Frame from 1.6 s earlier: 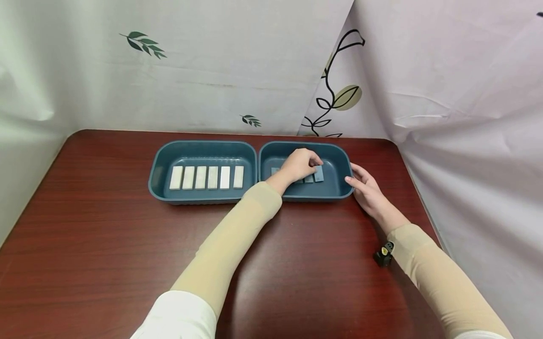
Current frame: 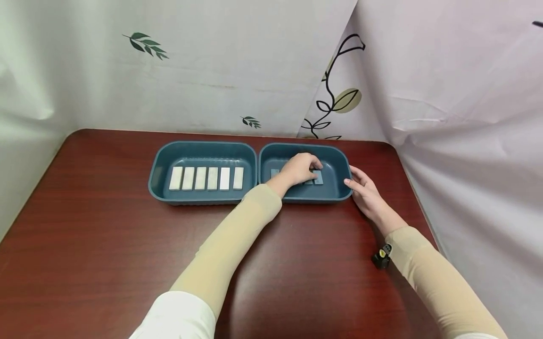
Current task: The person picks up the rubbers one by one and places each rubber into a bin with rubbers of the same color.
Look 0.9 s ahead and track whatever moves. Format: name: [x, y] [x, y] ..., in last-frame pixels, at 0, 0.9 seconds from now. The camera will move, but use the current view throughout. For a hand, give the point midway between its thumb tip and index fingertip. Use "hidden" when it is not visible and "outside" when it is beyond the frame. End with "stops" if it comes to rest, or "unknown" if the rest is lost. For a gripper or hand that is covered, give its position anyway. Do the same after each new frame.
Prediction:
left hand: [319, 172] [310, 155]

